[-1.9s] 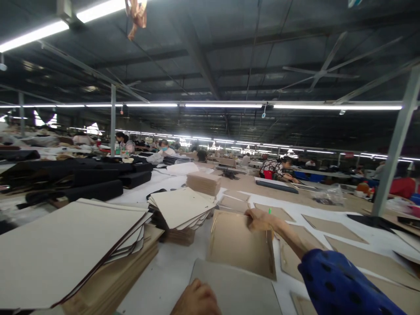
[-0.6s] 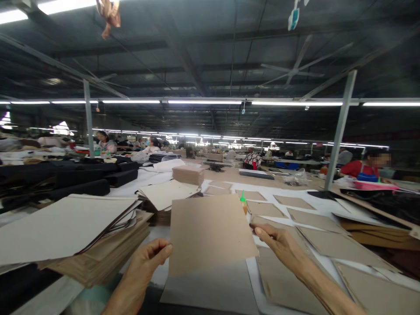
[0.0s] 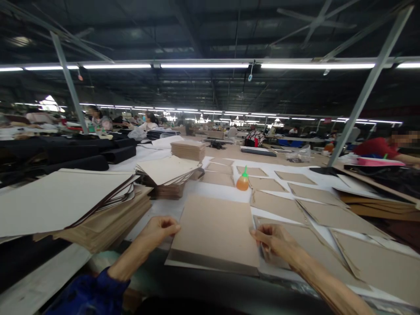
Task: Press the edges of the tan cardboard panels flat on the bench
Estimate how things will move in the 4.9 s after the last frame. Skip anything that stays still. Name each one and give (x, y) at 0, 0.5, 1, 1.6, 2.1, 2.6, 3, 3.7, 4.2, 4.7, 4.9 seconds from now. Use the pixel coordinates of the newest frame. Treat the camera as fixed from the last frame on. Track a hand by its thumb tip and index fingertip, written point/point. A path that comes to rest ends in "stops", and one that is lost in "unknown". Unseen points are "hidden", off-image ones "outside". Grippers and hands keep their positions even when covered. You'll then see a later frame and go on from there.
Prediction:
left hand: (183, 226)/(177, 232) (181, 229)/(175, 234) (179, 234)/(174, 238) (177, 237)/(172, 240) (181, 235)/(173, 245) (178, 236)/(172, 241) (177, 237)/(172, 242) (181, 236)/(172, 244) (175, 238)/(170, 238) (173, 238)/(185, 229) (174, 247)/(196, 233)
right hand: (249, 228)/(259, 242) (242, 224)/(252, 240) (238, 226)/(251, 243) (239, 231)/(248, 246) (242, 231)/(246, 241) (240, 232)/(247, 244) (240, 233)/(246, 243) (245, 235)/(248, 242) (241, 233)/(247, 245) (243, 234)/(248, 244) (244, 235)/(248, 244)

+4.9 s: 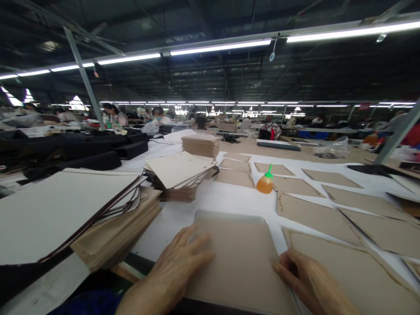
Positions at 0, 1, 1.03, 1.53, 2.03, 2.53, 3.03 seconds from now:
tan cardboard panel: (235, 261) (239, 264) (239, 265) (237, 258) (239, 258) (232, 254) (227, 241)
left hand: (187, 272)/(214, 253) (198, 292)/(225, 265) (195, 294)/(225, 265) (200, 279)/(226, 267) (212, 280)/(229, 271) (213, 278)/(222, 264) (194, 264)/(214, 252)
right hand: (277, 261)/(284, 275) (293, 261)/(288, 247) (294, 256)/(289, 245) (304, 225)/(303, 223) (331, 233)/(313, 229) (258, 283)/(254, 245) (259, 270)/(248, 251)

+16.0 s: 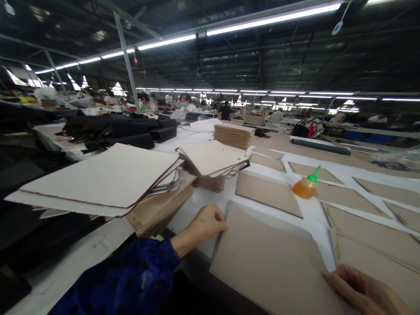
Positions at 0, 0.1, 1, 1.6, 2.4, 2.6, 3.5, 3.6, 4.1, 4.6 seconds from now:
tan cardboard panel: (270, 265) (272, 270) (269, 265) (271, 270) (271, 268) (270, 267) (275, 273) (271, 268) stops
left hand: (225, 226)/(222, 225) (226, 226)/(222, 224) (232, 226)/(224, 226) (226, 227)/(223, 225) (223, 226)/(223, 226) (225, 225)/(236, 219) (236, 243)/(239, 236) (236, 244)/(240, 236) (236, 242)/(243, 239) (237, 243)/(245, 241)

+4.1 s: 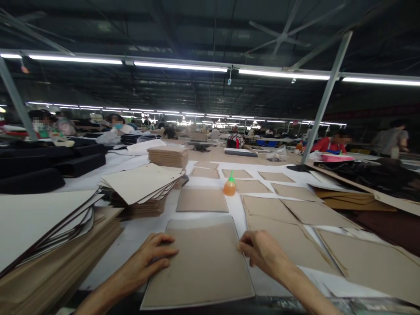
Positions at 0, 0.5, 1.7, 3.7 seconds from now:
left hand: (169, 259)/(178, 252) (169, 260)/(178, 254) (154, 258)/(165, 231) (149, 271)/(170, 239)
right hand: (241, 244)/(240, 252) (247, 231)/(252, 245) (228, 219)/(224, 219) (218, 220)/(221, 220)

